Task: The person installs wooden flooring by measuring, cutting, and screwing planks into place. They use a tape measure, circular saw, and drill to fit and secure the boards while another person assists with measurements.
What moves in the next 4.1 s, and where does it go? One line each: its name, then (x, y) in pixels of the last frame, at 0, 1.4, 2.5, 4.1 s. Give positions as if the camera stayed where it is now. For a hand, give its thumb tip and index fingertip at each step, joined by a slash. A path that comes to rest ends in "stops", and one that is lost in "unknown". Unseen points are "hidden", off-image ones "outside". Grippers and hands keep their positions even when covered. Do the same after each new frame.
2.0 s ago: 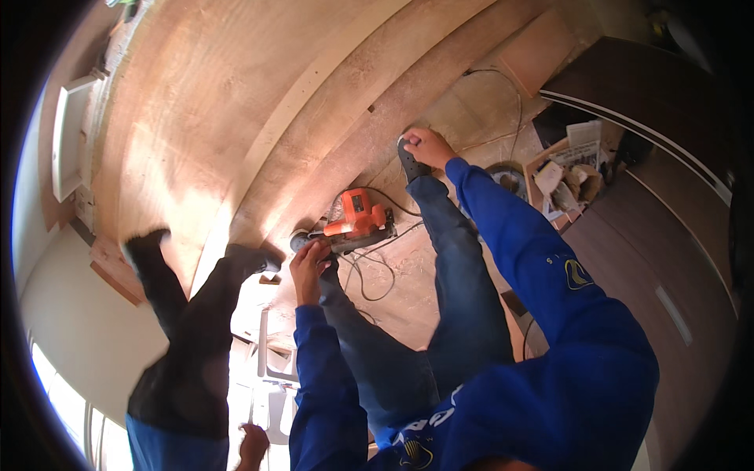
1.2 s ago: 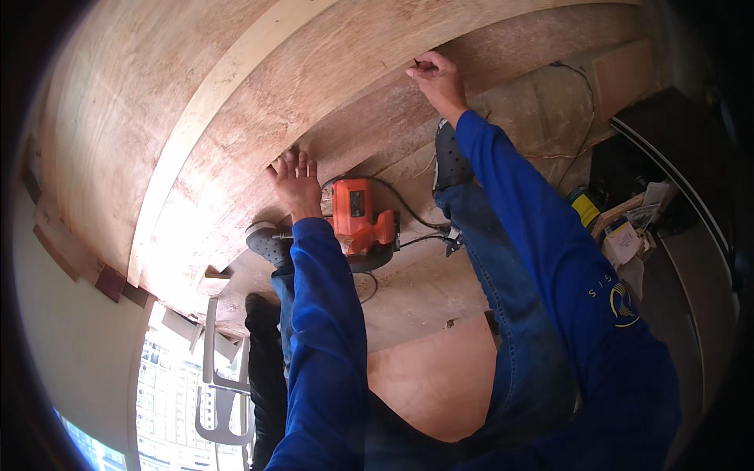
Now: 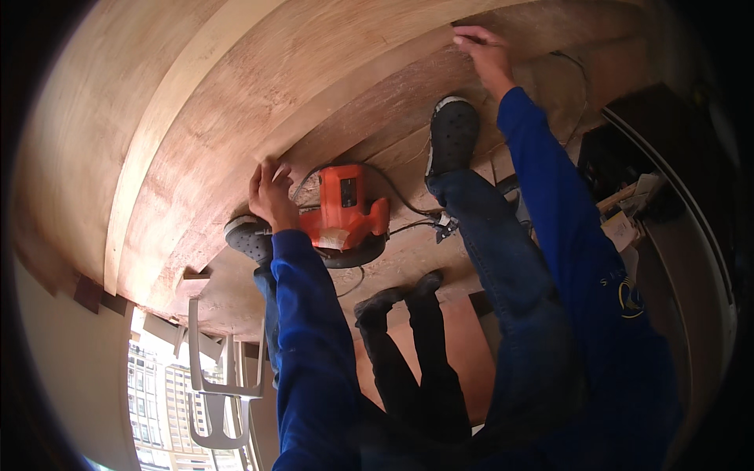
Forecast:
orange circular saw: (345, 217) (345, 217) (364, 286) (539, 328)
left hand: (261, 162)/(261, 161) (217, 172)/(205, 156) (255, 376)/(247, 364) unknown
right hand: (455, 39)/(454, 30) (357, 197)/(364, 191) (401, 297)/(395, 285) (540, 342)/(545, 324)

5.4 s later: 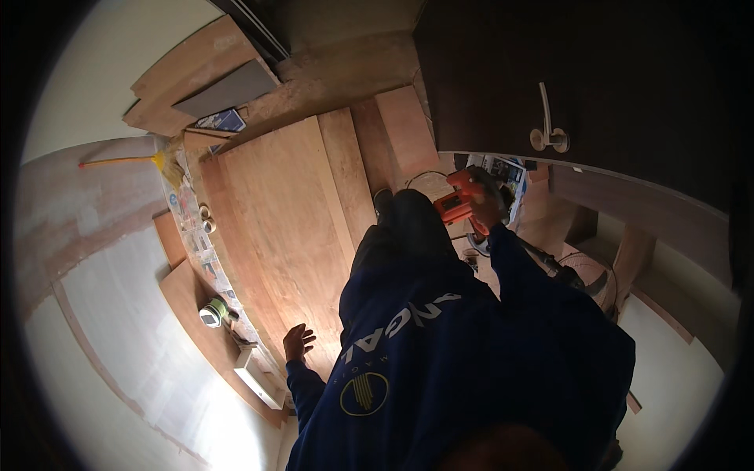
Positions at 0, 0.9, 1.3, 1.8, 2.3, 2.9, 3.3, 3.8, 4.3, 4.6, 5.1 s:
orange circular saw: (468, 197) (451, 179) (440, 142) (438, 125) (408, 87) (401, 74) (405, 79) (405, 90) (404, 86) stops
left hand: (302, 326)/(305, 324) (282, 253)/(284, 257) (254, 164)/(257, 171) (241, 128)/(244, 138) outside outside outside outside/(387, 1) outside/(387, 7) outside/(384, 10) (358, 12)/(382, 23)
right hand: (470, 202)/(472, 205) (444, 182)/(448, 174) (433, 147)/(439, 143) (426, 123)/(431, 118) (395, 77)/(408, 74) (395, 51)/(401, 52) (406, 64)/(412, 71) (406, 73)/(404, 73) (402, 65)/(401, 65) (395, 66)/(395, 67) (264, 72)/(264, 75)

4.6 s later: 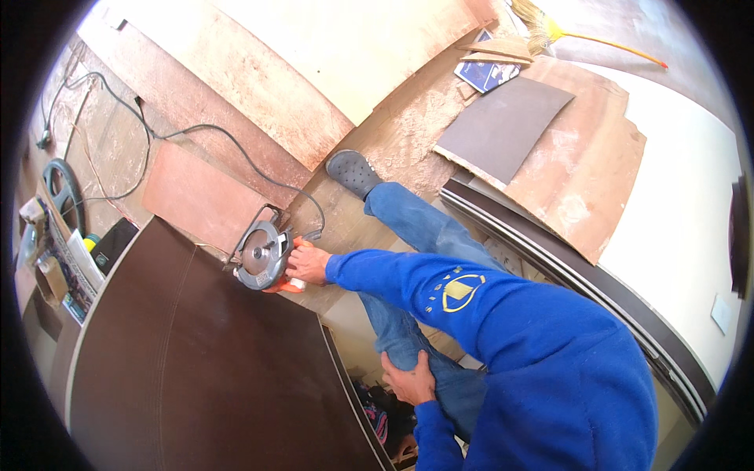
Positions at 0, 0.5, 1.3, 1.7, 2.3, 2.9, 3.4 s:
left hand: (424, 355)/(383, 356) (417, 343)/(372, 342) (456, 396)/(415, 380) (445, 445)/(430, 428) (456, 423)/(449, 412) (451, 420)/(447, 409) (450, 417)/(447, 406)
right hand: (300, 276)/(298, 273) (490, 168)/(486, 161) (523, 224)/(505, 205) (593, 242)/(573, 223) (641, 302)/(615, 286) (644, 297)/(616, 276) (634, 275)/(609, 259)

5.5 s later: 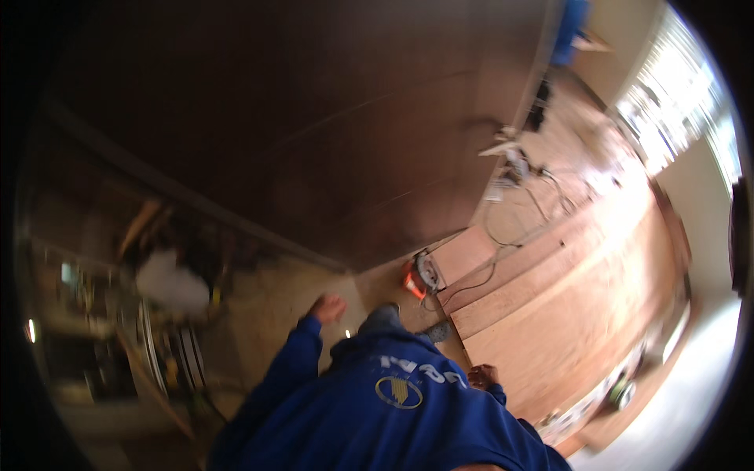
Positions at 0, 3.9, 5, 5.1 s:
left hand: (343, 304)/(344, 310) (302, 374)/(303, 377) (292, 356)/(294, 359) (293, 360)/(293, 363)

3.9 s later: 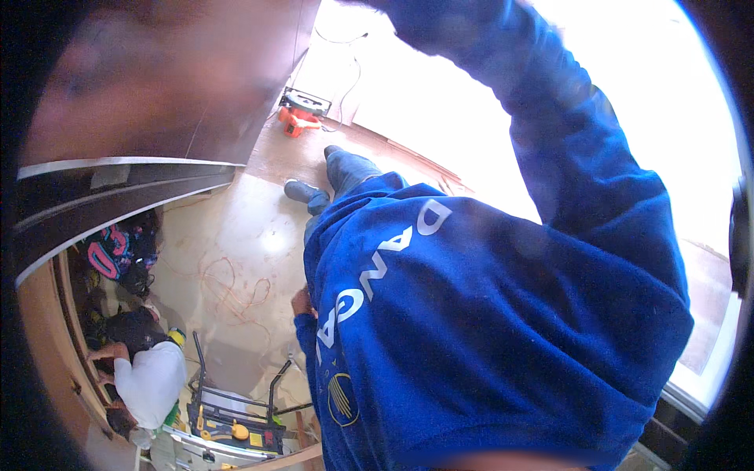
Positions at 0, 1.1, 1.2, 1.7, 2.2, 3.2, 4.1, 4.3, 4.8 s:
thin dark pencil: hidden hidden hidden (393, 216) (381, 234) (388, 227) stops
left hand: (309, 285)/(312, 287) (287, 280)/(290, 282) (291, 283)/(293, 286) (207, 187)/(209, 191) (283, 189)/(280, 189) (275, 206)/(273, 208) (275, 217)/(273, 219) stops

